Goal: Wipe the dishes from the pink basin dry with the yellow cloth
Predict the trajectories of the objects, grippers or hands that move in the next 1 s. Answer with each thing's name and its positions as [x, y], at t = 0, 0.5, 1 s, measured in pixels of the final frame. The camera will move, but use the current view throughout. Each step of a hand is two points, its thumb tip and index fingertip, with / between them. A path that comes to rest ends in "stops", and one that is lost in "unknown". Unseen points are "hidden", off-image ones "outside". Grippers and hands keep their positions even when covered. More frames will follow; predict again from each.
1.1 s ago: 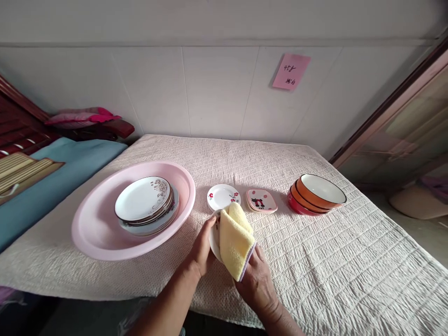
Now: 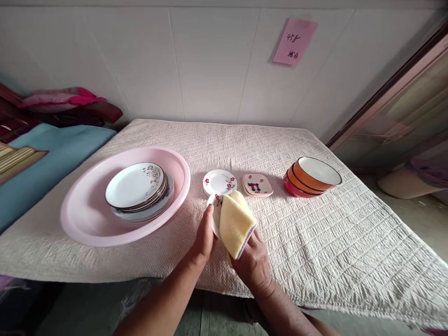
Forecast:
right hand: [234, 239]/[227, 233] [243, 233]/[236, 230] [234, 240]/[225, 235]

